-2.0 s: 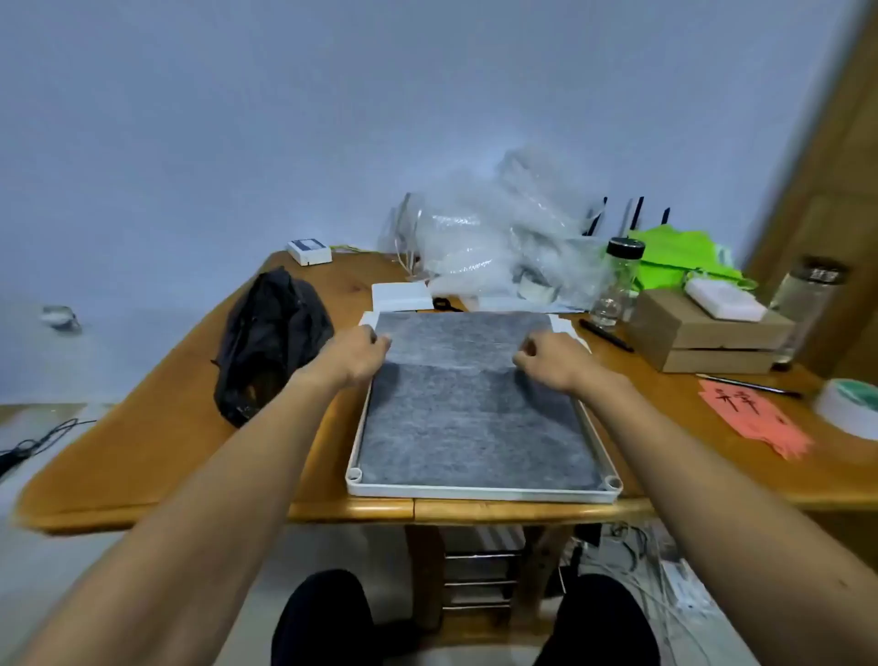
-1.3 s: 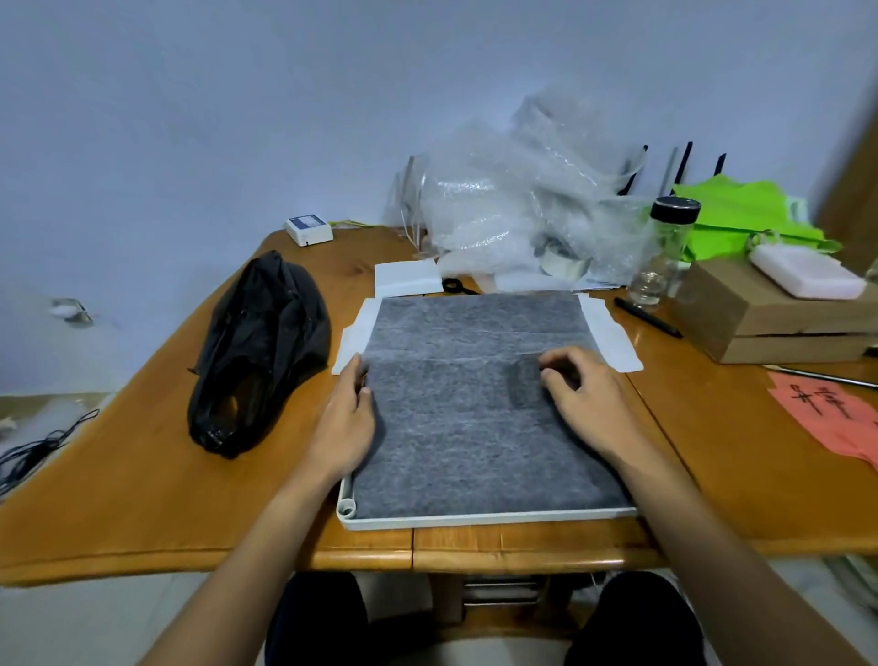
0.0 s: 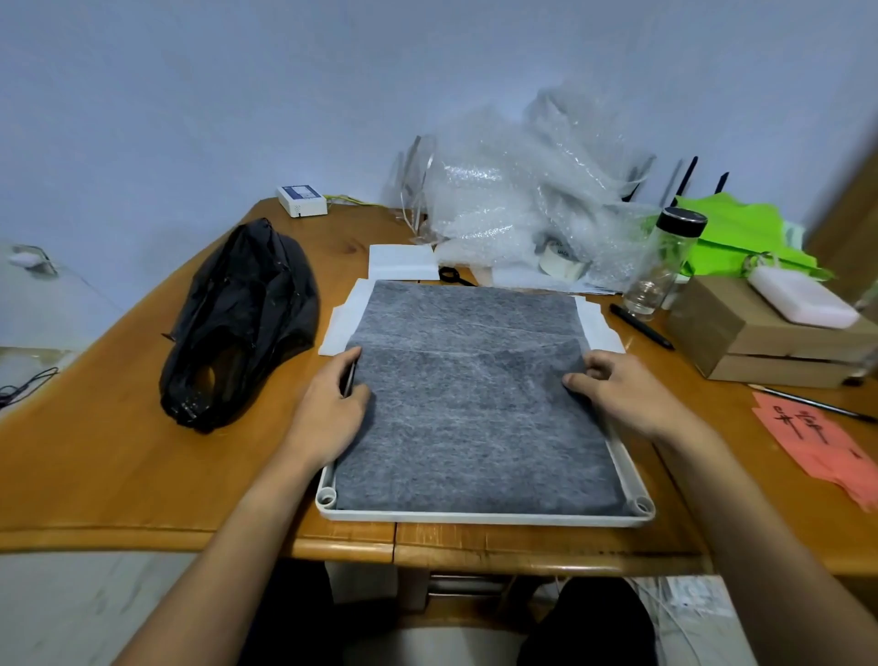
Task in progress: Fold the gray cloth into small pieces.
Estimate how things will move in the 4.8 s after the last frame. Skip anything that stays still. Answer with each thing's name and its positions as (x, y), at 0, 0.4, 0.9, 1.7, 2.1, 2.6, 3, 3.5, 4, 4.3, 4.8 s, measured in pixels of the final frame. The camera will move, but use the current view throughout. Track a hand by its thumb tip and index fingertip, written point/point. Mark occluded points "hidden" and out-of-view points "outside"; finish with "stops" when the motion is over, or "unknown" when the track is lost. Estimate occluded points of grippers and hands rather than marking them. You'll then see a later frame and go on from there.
gray cloth with white edges: (475, 428) (482, 429) (480, 430) (429, 423) (407, 437) (408, 450) (411, 425) (417, 429) (419, 427) (418, 427) (415, 421)
left hand: (361, 386)/(360, 347) (362, 385)/(360, 349) (361, 385)/(361, 348) (389, 396)/(365, 349) (368, 363)/(366, 352) (372, 368)/(363, 348) (372, 387)/(361, 347) (378, 404)/(396, 384) (420, 434)/(397, 384) (408, 412)/(393, 379) (392, 400)/(381, 367)
right hand: (560, 376)/(571, 386) (573, 362)/(581, 385) (576, 404)/(576, 423) (454, 348)/(456, 315) (376, 379)/(382, 359) (372, 390)/(384, 349) (425, 403)/(415, 397) (447, 395)/(429, 396) (474, 377)/(476, 353) (464, 382)/(470, 360) (443, 414)/(436, 390)

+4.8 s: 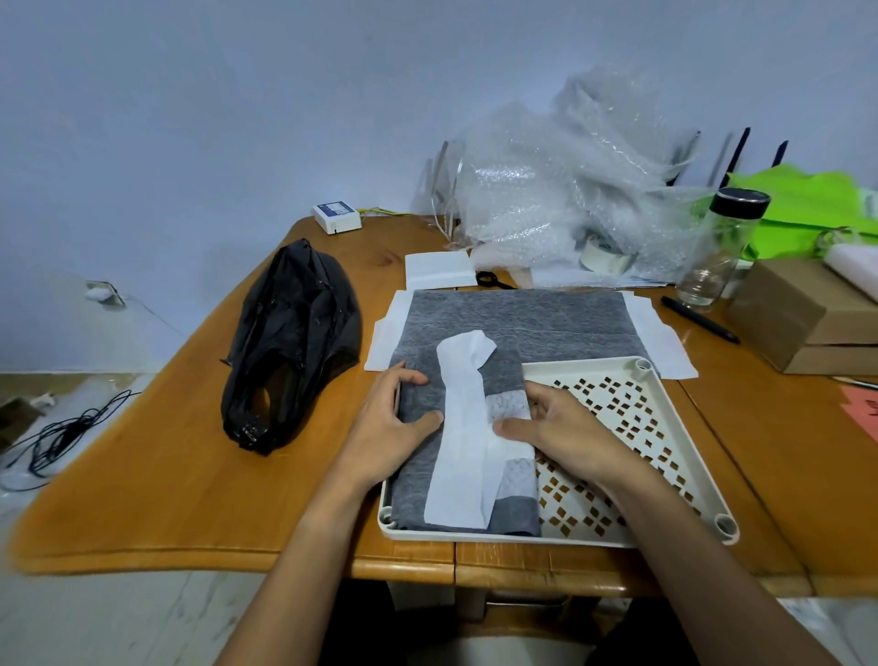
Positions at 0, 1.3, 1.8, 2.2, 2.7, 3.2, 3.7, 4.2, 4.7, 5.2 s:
gray cloth with white edges: (465, 435) (482, 321) (502, 324) (500, 328) (497, 337) (507, 332) (501, 317) (505, 311) (507, 335) (500, 328)
left hand: (440, 415)/(428, 381) (447, 302)/(453, 293) (458, 336)/(465, 301) (459, 333)/(461, 297) (450, 330)/(466, 312) (445, 286)/(470, 297) (475, 325)/(467, 313) (497, 332)/(480, 326) (477, 328)/(486, 317) (474, 332)/(478, 303)
right hand: (494, 427)/(485, 403) (507, 310)/(501, 296) (539, 325)/(528, 313) (545, 313)/(528, 317) (545, 323)/(523, 311) (569, 309)/(546, 318) (562, 285)/(545, 273) (524, 326)/(528, 303) (533, 321)/(527, 300) (519, 317)/(510, 307)

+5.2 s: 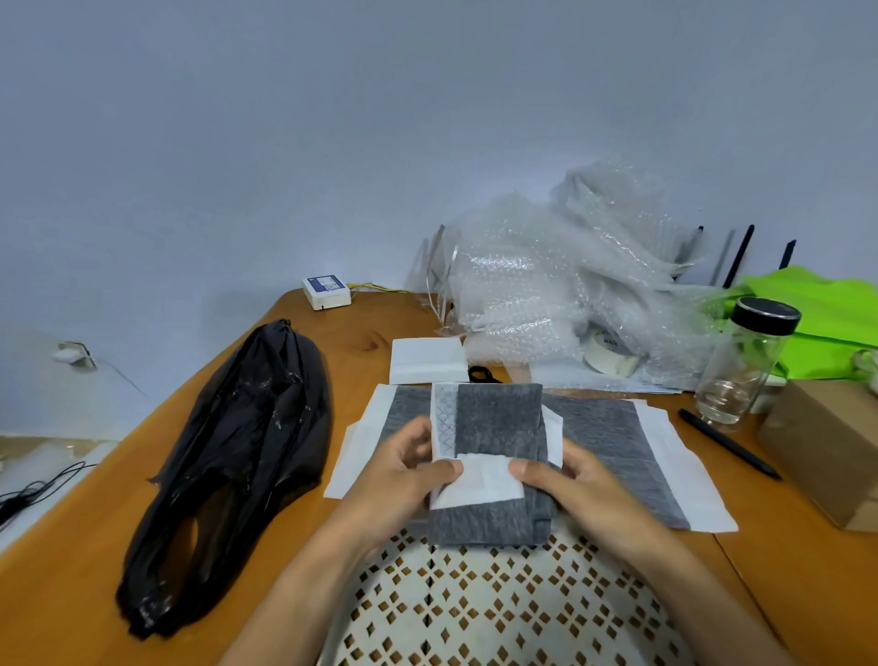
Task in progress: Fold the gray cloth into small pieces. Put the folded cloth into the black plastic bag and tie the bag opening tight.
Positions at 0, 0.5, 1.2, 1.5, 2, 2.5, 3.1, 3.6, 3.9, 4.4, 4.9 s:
gray cloth with white edges: (490, 464) (493, 470) (496, 479) (495, 477) (490, 454) (351, 469) (271, 480) (290, 468) (297, 497) (344, 480) (374, 447)
black plastic bag: (237, 461) (237, 461) (237, 461) (237, 461) (237, 461) (237, 461) (216, 457) (212, 466) (221, 471) (208, 443) (239, 473)
left hand: (458, 463)/(464, 425) (459, 461)/(469, 422) (442, 456)/(472, 443) (479, 474)/(475, 456) (470, 467)/(465, 431) (327, 478)/(329, 437) (171, 560)/(109, 569) (130, 529)/(144, 506) (136, 657)/(190, 589) (122, 444)/(128, 480) (170, 440)/(203, 484)
right hand: (513, 459)/(502, 439) (515, 470)/(503, 454) (555, 485)/(516, 487) (550, 476)/(525, 490) (500, 458)/(547, 384) (351, 489)/(361, 455) (264, 483)/(291, 457) (299, 466)/(307, 454) (305, 491)/(314, 488) (358, 474)/(361, 469) (404, 450)/(410, 443)

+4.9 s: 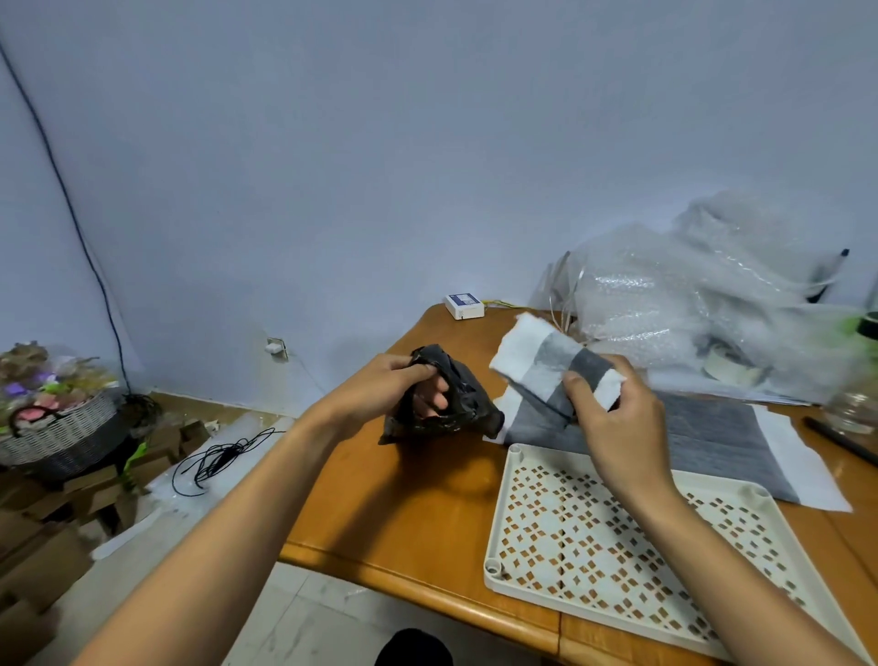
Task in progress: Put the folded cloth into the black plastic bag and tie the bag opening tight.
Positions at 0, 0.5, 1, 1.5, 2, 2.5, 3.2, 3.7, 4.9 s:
gray cloth with white edges: (553, 368) (465, 489) (448, 489) (471, 420) (492, 401) (503, 391) (481, 450) (474, 423) (457, 393)
black plastic bag: (446, 401) (437, 417) (426, 399) (413, 423) (431, 410) (431, 409) (430, 428) (441, 389) (456, 445)
left hand: (431, 364)/(443, 392) (431, 346)/(449, 363) (418, 339)/(435, 332) (426, 384)/(422, 381) (459, 484)/(456, 413) (444, 463)/(469, 441) (434, 326)/(455, 336) (444, 282)/(446, 287) (511, 298)/(513, 304)
right hand: (571, 370)/(574, 368) (476, 472)/(473, 459) (470, 470)/(461, 470) (489, 419)/(469, 401) (508, 394)/(489, 383) (525, 386)/(505, 376) (502, 428)/(498, 438) (479, 415)/(486, 405) (453, 417)/(451, 407)

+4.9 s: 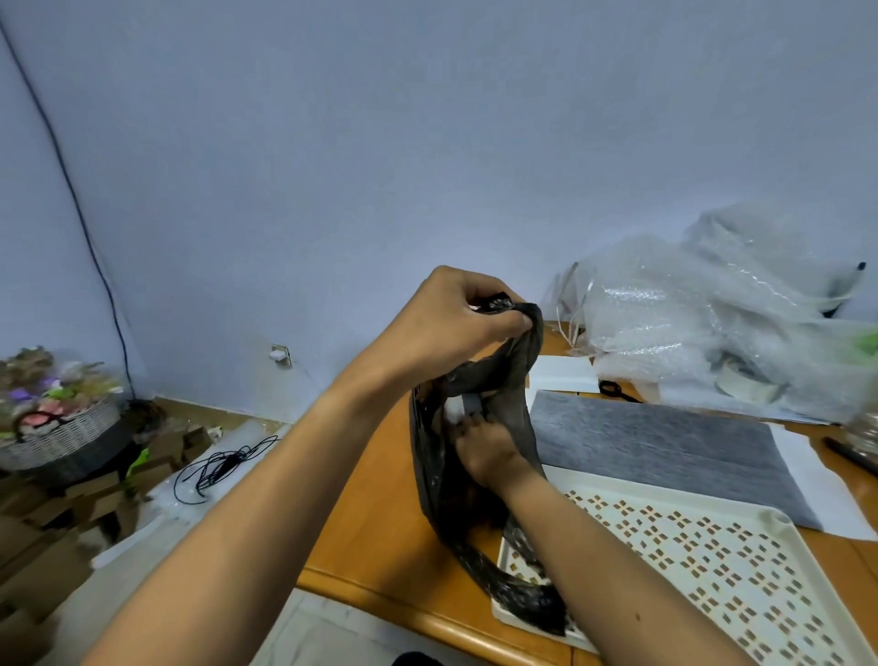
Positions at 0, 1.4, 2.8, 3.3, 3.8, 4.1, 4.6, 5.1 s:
black plastic bag: (464, 467) (452, 435) (476, 421) (470, 449) (436, 426) (455, 440) (466, 439) (480, 466)
left hand: (522, 317)/(525, 323) (503, 515)/(492, 462) (441, 414)/(457, 420) (436, 426)/(453, 426) (577, 493)/(567, 449) (619, 541)/(605, 455) (523, 505)/(527, 446) (465, 432)/(477, 471)
right hand: (459, 433)/(457, 421) (524, 448)/(520, 448) (521, 389)/(503, 384) (543, 406)/(529, 406) unknown

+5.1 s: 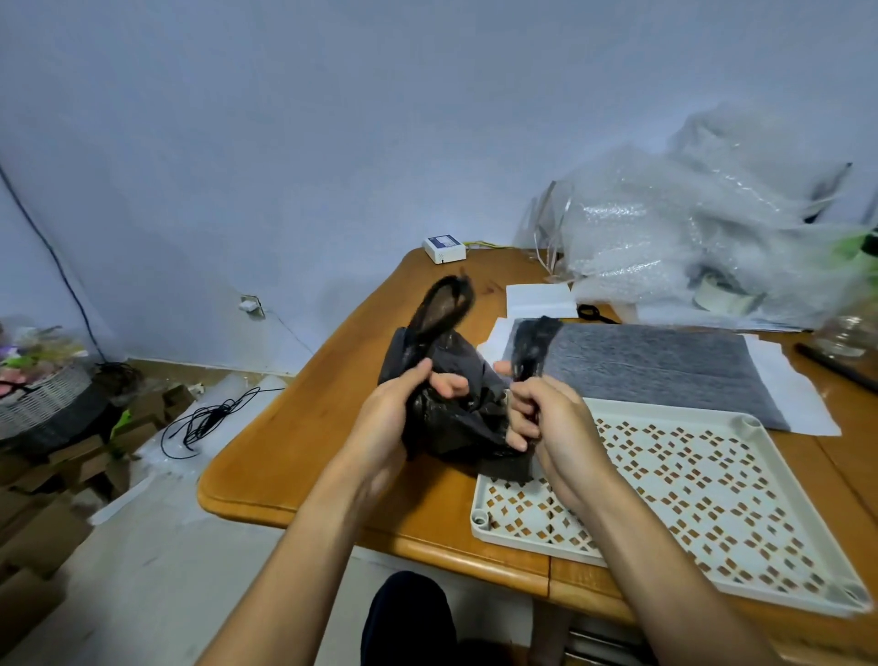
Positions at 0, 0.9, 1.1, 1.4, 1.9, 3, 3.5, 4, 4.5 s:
black plastic bag: (453, 395) (444, 388) (449, 390) (446, 389) (438, 386) (434, 381) (438, 385) (437, 391) (431, 390)
left hand: (436, 363)/(450, 400) (498, 430)/(488, 465) (473, 403)/(463, 433) (463, 400)/(475, 403) (462, 393)/(489, 397) (287, 382)/(300, 409) (326, 362)/(323, 364) (422, 423)/(414, 456) (420, 418)/(413, 455)
right hand: (512, 384)/(494, 371) (500, 375)/(510, 430) (494, 386)/(482, 435) (487, 424)/(498, 448) (504, 422)/(474, 405) (620, 401)/(613, 411) (605, 367)/(578, 367) (567, 369)/(549, 348) (459, 458)/(453, 423)

